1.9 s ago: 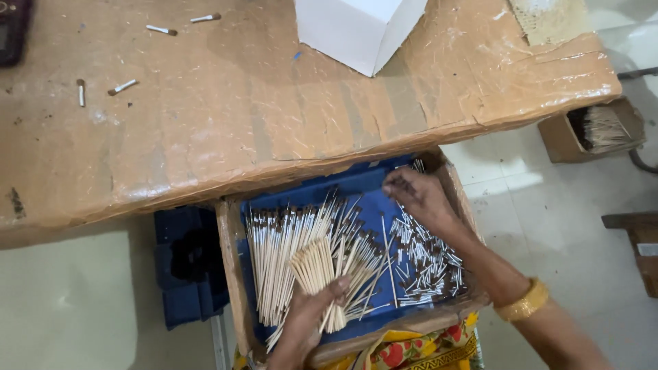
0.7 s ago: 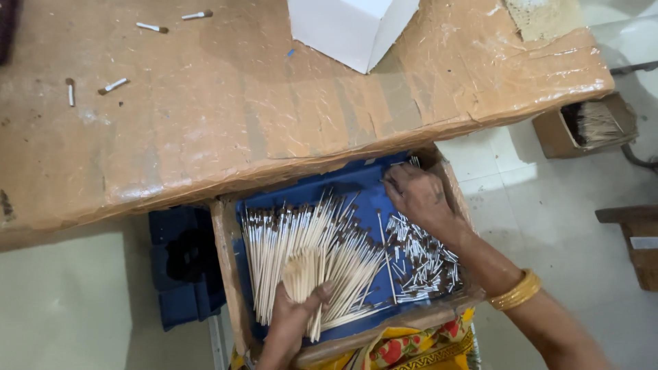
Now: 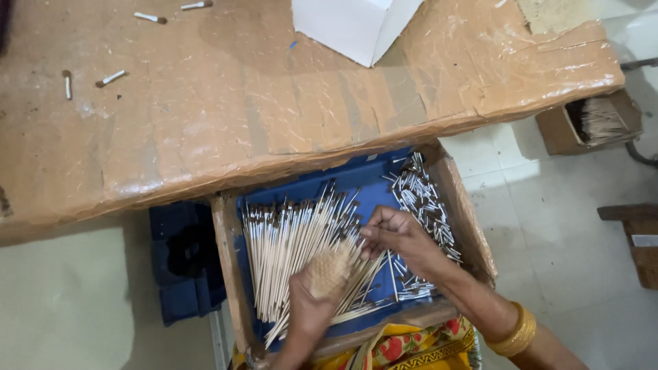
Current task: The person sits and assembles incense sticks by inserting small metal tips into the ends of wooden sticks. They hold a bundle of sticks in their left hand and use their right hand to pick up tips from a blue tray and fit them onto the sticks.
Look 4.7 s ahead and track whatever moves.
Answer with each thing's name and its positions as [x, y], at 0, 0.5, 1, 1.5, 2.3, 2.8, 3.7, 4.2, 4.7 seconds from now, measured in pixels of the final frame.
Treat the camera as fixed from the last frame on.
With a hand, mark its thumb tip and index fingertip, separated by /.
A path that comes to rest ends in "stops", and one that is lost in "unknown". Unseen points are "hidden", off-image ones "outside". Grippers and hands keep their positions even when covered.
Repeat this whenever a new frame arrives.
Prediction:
bundle of wooden sticks: [328, 274] [302, 283] [321, 269] [318, 280] [304, 277] [320, 266] [309, 272] [319, 261] [351, 293]
single wooden stick: hidden hidden hidden hidden [331, 262] [356, 258] hidden hidden hidden
single wooden stick: hidden hidden hidden hidden hidden hidden hidden [342, 266] [362, 264]
left hand: [349, 277]/[338, 257] [324, 290]/[321, 281] [346, 271]/[342, 263] [348, 285]/[342, 271] [334, 269]/[318, 259] [351, 270]/[342, 258] [333, 275]/[324, 271] [343, 262]/[345, 255] [355, 288]/[351, 275]
right hand: [368, 229]/[369, 234] [390, 187]/[385, 176] [379, 215]/[378, 219] [370, 241]/[370, 243] [368, 204]/[370, 197] [381, 218]/[382, 221] [394, 184]/[389, 172] [382, 197]/[381, 197] [372, 242]/[373, 247]

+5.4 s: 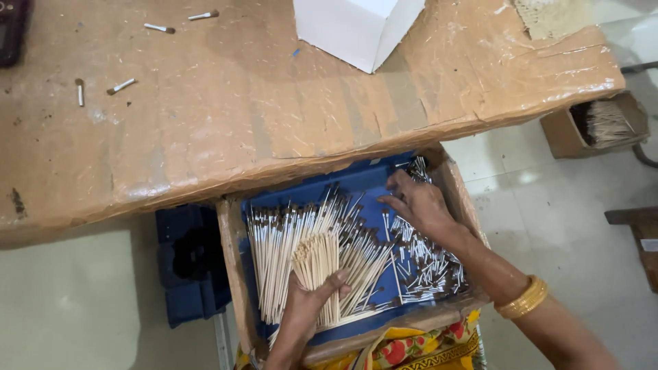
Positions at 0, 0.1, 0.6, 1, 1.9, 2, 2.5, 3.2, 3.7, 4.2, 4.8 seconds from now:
bundle of wooden sticks: [319, 272] [323, 267] [330, 266] [357, 286] [317, 271] [320, 274] [331, 268] [317, 278] [329, 266] [315, 281] [330, 267]
single wooden stick: hidden hidden [353, 270] [365, 257] hidden hidden hidden hidden hidden hidden hidden
left hand: [344, 272]/[329, 258] [345, 270]/[339, 259] [353, 266]/[355, 259] [359, 278]/[356, 263] [345, 276]/[319, 267] [344, 270]/[336, 263] [356, 268]/[354, 264] [338, 279]/[326, 270] [358, 266]/[350, 257] [335, 288]/[329, 279] [352, 266]/[355, 262]
right hand: [383, 198]/[392, 185] [385, 202]/[396, 195] [389, 216]/[387, 218] [375, 233]/[376, 238] [410, 185]/[401, 174] [391, 184]/[394, 179] [387, 223]/[389, 224] [397, 194]/[390, 188] [381, 224]/[379, 228] [405, 188]/[403, 184] [387, 215]/[381, 215]

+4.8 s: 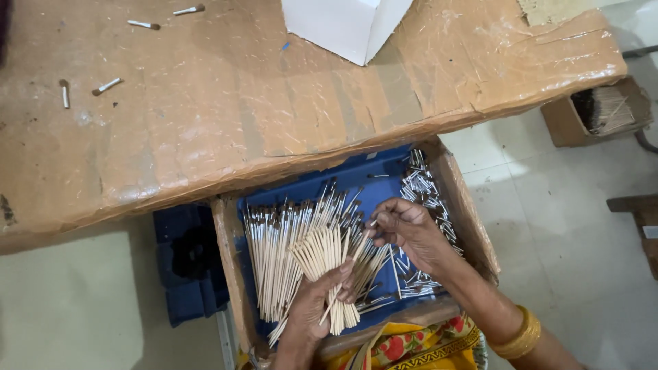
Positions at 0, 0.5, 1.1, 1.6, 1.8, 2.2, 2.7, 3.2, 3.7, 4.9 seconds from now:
bundle of wooden sticks: [325, 269] [350, 290] [316, 270] [320, 267] [343, 289] [308, 282] [323, 270] [327, 265] [311, 284] [312, 284]
single wooden stick: hidden hidden [338, 277] [355, 259] hidden hidden hidden hidden hidden hidden
left hand: [347, 268]/[351, 264] [356, 286]/[349, 268] [342, 270]/[343, 264] [347, 276]/[343, 265] [345, 280]/[341, 268] [329, 285]/[325, 276] [344, 269]/[334, 260] [354, 262]/[352, 255] [329, 290]/[324, 281] [330, 290]/[326, 282]
right hand: [382, 215]/[375, 216] [366, 233]/[364, 239] [370, 212]/[365, 211] [372, 230]/[373, 231] [371, 222]/[368, 223] [398, 174]/[392, 163] [390, 195]/[387, 190] [377, 223]/[375, 224] [370, 185]/[376, 188] [373, 189]/[382, 182]

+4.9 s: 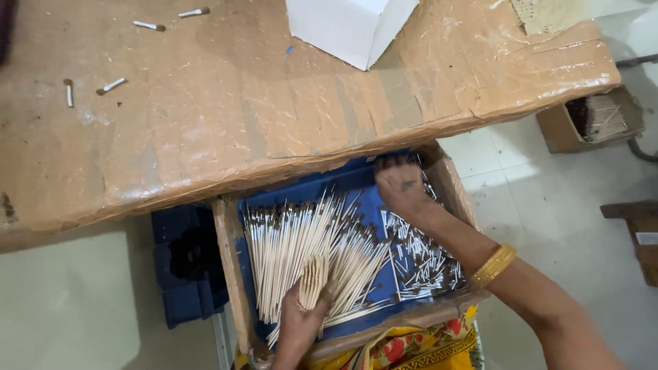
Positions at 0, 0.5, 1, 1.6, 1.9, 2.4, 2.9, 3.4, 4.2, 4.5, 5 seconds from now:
bundle of wooden sticks: [313, 284] [320, 268] [349, 280] [315, 274] [325, 267] [343, 284] [314, 275] [321, 268] [307, 287] [309, 269] [336, 277]
single wooden stick: hidden [341, 274] [359, 250] hidden hidden hidden hidden hidden hidden hidden hidden
single wooden stick: hidden hidden hidden hidden hidden hidden hidden hidden hidden [332, 268] [357, 252]
left hand: [331, 290]/[327, 282] [344, 267]/[343, 263] [350, 283]/[346, 264] [340, 270]/[314, 268] [347, 267]/[351, 260] [347, 286]/[347, 272] [336, 274]/[318, 269] [347, 268]/[348, 262] [329, 288]/[325, 282] [337, 270]/[322, 260] [350, 276]/[341, 266]
right hand: [374, 191]/[383, 184] [373, 203]/[374, 203] [363, 228]/[366, 233] [374, 187]/[377, 182] [377, 215]/[376, 219] [365, 242]/[365, 245] [367, 208]/[368, 207] [376, 219]/[376, 224] [387, 193]/[384, 178] [371, 206]/[370, 205] [366, 229]/[368, 234]

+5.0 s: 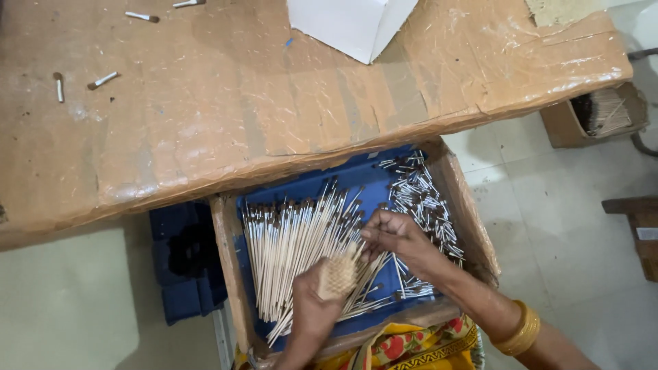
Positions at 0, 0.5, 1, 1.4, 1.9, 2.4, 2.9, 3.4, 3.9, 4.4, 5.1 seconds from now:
bundle of wooden sticks: [335, 277] [304, 277] [321, 265] [346, 282] [301, 281] [322, 265] [332, 280] [309, 272] [327, 268] [316, 284] [329, 260]
single wooden stick: hidden hidden [347, 270] [355, 251] hidden hidden hidden hidden hidden hidden hidden
single wooden stick: hidden hidden hidden hidden hidden hidden hidden [330, 271] [348, 279] hidden hidden
left hand: [349, 277]/[340, 266] [327, 285]/[323, 279] [350, 266]/[345, 259] [349, 279]/[344, 266] [327, 280]/[324, 271] [350, 264]/[348, 256] [336, 288]/[335, 270] [335, 270]/[321, 258] [352, 269]/[346, 261] [330, 293]/[318, 282] [352, 260]/[356, 252]
right hand: [366, 229]/[368, 234] [396, 175]/[387, 162] [380, 214]/[380, 218] [362, 227]/[364, 231] [388, 177]/[382, 167] [384, 216]/[381, 215] [370, 217]/[368, 218] [376, 192]/[380, 187] [376, 228]/[375, 229] [399, 192]/[393, 181] [392, 205]/[391, 207]

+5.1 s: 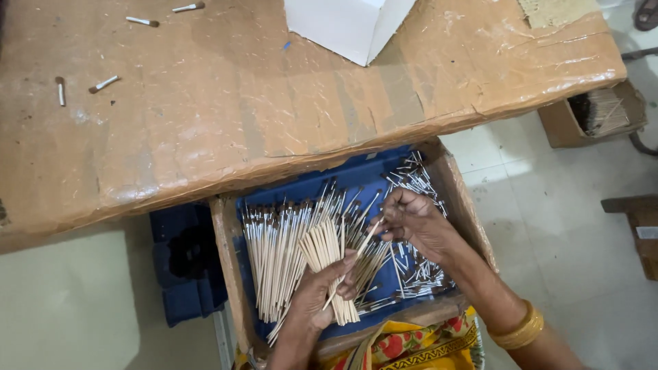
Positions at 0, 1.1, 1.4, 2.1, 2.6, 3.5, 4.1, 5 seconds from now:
bundle of wooden sticks: [327, 263] [263, 290] [278, 279] [331, 281] [318, 278] [325, 268] [332, 283] [332, 264]
left hand: [350, 263]/[354, 255] [287, 283]/[287, 284] [298, 276]/[299, 267] [346, 280]/[342, 268] [345, 285]/[343, 278] [349, 266]/[345, 260] [338, 289]/[337, 273] [353, 263]/[355, 258]
right hand: [390, 207]/[388, 209] [315, 244]/[303, 241] [323, 238]/[317, 232] [377, 224]/[377, 228] [367, 237]/[369, 240] [384, 207]/[381, 208] [367, 222]/[367, 231] [382, 223]/[381, 222]

